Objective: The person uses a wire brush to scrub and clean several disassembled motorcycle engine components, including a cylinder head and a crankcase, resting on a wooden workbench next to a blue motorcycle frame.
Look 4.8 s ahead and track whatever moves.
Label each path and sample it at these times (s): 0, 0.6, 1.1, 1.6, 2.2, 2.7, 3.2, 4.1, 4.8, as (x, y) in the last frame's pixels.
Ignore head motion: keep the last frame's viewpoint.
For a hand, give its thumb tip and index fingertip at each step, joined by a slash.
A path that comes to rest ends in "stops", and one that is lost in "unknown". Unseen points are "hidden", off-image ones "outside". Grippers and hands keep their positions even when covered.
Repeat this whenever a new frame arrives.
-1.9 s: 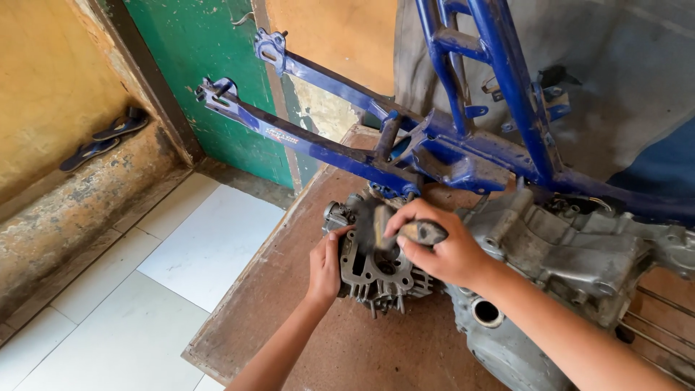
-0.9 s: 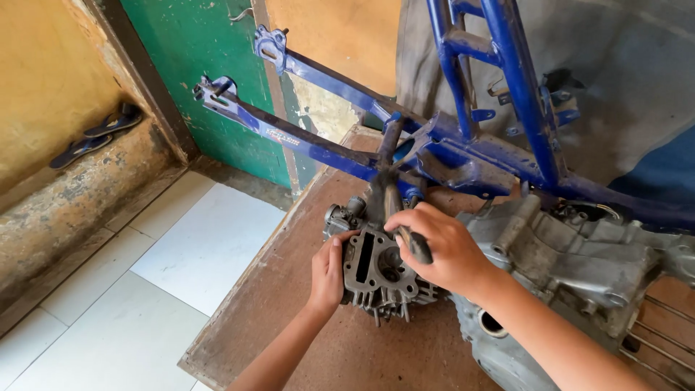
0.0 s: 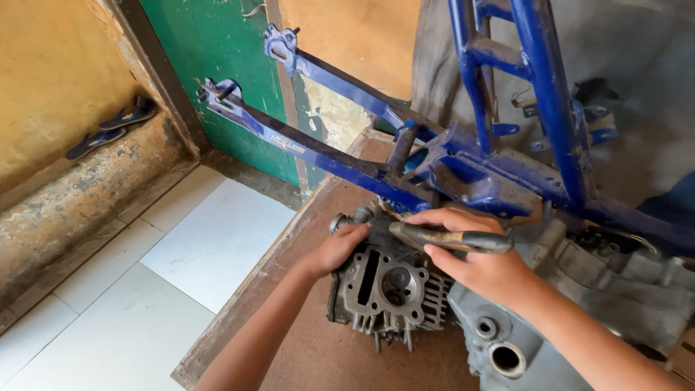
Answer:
wooden-handled brush with black bristles: (432, 237) (420, 243) (410, 226) (405, 256) (427, 250) (408, 290) (410, 285) (399, 239) (409, 230)
left hand: (374, 228)/(376, 232) (396, 239)/(403, 236) (385, 244)/(400, 243) (388, 241)/(397, 240) (387, 243)/(392, 241) (393, 240)/(403, 240) (395, 240)/(403, 242) (391, 239)/(399, 240) (395, 231)/(403, 231)
right hand: (431, 247)/(414, 223) (426, 255)/(417, 244) (409, 236)/(405, 232) (406, 280)/(416, 273) (443, 272)/(435, 259) (428, 314)/(425, 300) (428, 313)/(436, 298) (402, 257)/(403, 252) (428, 245)/(426, 234)

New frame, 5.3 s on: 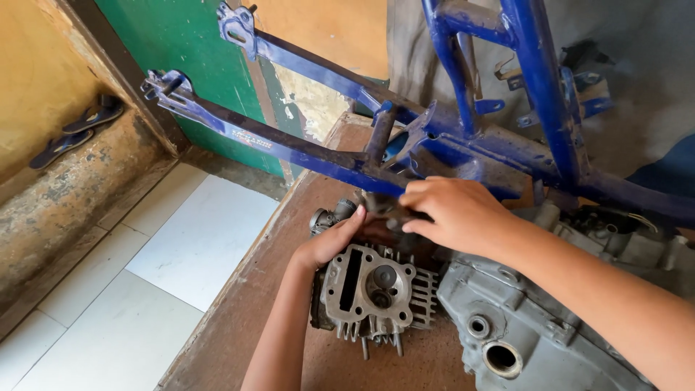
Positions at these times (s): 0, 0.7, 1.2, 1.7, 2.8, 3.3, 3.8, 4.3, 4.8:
wooden-handled brush with black bristles: (394, 217) (398, 203) (382, 235) (417, 221) (393, 281) (400, 258) (398, 235) (399, 234) (393, 267)
left hand: (377, 201)/(386, 215) (364, 199)/(385, 212) (372, 197)/(383, 212) (365, 200)/(396, 213) (391, 203)/(390, 211) (377, 209)/(371, 220) (380, 208)/(376, 221) (389, 206)/(384, 220) (384, 212)/(381, 220)
right hand: (411, 227)/(416, 220) (405, 222)/(416, 209) (392, 242)/(399, 235) (429, 230)/(435, 227) (401, 293)/(393, 275) (412, 270)/(406, 260) (413, 245)/(408, 238) (410, 252)/(403, 235) (393, 277)/(409, 273)

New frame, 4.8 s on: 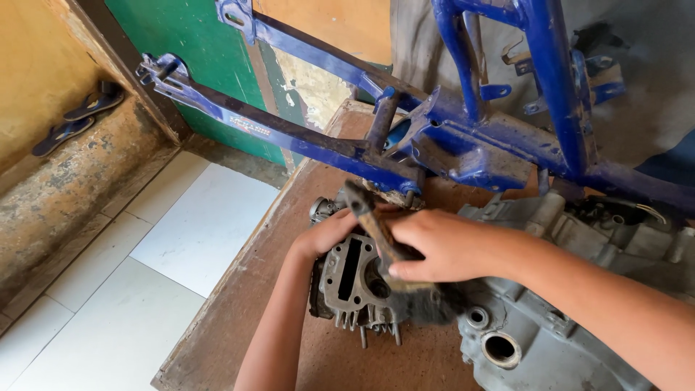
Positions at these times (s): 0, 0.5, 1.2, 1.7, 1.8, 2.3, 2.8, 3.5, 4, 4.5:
wooden-handled brush with black bristles: (393, 256) (404, 187) (406, 205) (404, 226) (407, 228) (406, 208) (389, 220) (394, 228) (396, 212) (388, 216)
right hand: (393, 267)/(409, 263) (404, 204)/(415, 192) (415, 218)/(437, 211) (407, 247)/(427, 237) (414, 241)/(427, 235) (421, 213)/(419, 195) (406, 233)/(403, 217) (411, 238)/(403, 222) (415, 222)/(416, 205) (404, 228)/(418, 223)

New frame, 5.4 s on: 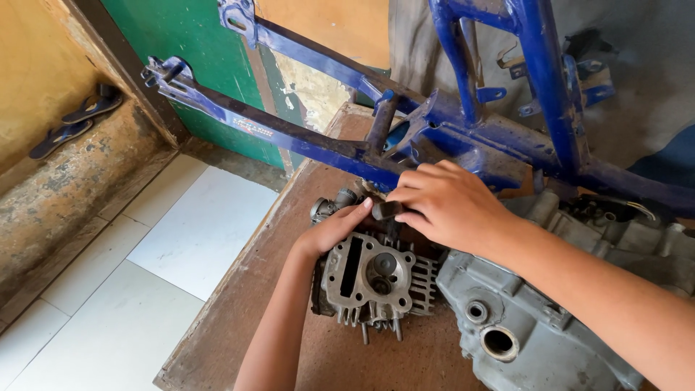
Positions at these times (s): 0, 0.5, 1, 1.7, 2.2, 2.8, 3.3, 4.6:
wooden-handled brush with black bristles: (389, 215) (391, 212) (397, 201) (571, 175) outside outside (665, 148) (681, 107)
left hand: (373, 197)/(373, 208) (374, 195)/(384, 209) (388, 210)/(390, 212) (451, 213)/(451, 189) (625, 284)/(627, 226) (625, 246)/(628, 207) (568, 205)/(570, 177) (637, 155)/(608, 109)
right hand: (399, 216)/(405, 206) (402, 226)/(415, 217) (415, 213)/(423, 200) (552, 193)/(591, 186) outside outside (663, 144)/(661, 114) (658, 112)/(673, 89)

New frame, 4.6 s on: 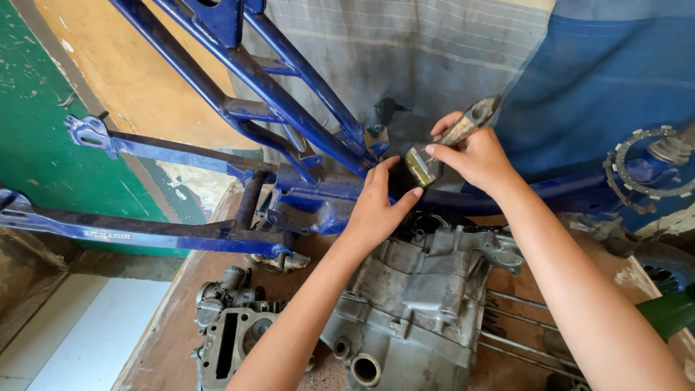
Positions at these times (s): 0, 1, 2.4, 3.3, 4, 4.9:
wooden-handled brush with black bristles: (443, 147) (428, 186) (424, 167) (417, 183) (424, 165) (392, 197)
left hand: (416, 189)/(396, 157) (399, 221)/(408, 198) (385, 222)/(404, 193) (387, 221)/(402, 187) (383, 223)/(391, 182) (386, 214)/(386, 203)
right hand: (431, 153)/(434, 135) (420, 197)/(416, 178) (413, 175)/(417, 163) (405, 187)/(418, 180) (413, 172)/(410, 163) (383, 212)/(378, 196)

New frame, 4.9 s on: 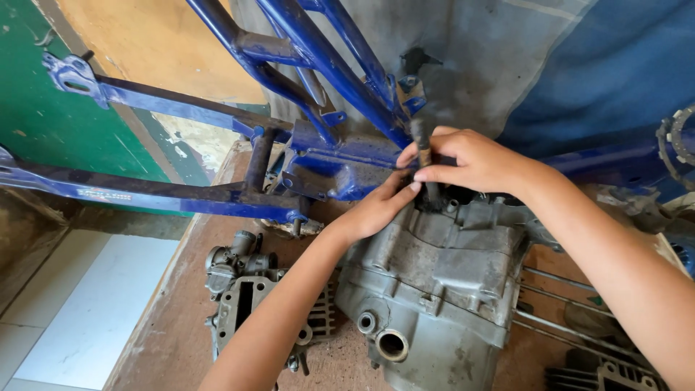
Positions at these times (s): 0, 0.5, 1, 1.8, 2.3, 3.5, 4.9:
wooden-handled brush with black bristles: (426, 165) (448, 161) (460, 133) (490, 99) (464, 132) (470, 111) (406, 220)
left hand: (417, 184)/(413, 172) (403, 182)/(405, 185) (396, 187)/(406, 189) (397, 187)/(411, 189) (398, 186)/(412, 189) (402, 184)/(412, 187) (404, 203)/(408, 207)
right hand: (415, 182)/(409, 164) (441, 174)/(426, 167) (456, 138)/(442, 118) (486, 99)/(485, 69) (461, 137)/(451, 125) (458, 117)/(455, 99) (402, 237)/(405, 220)

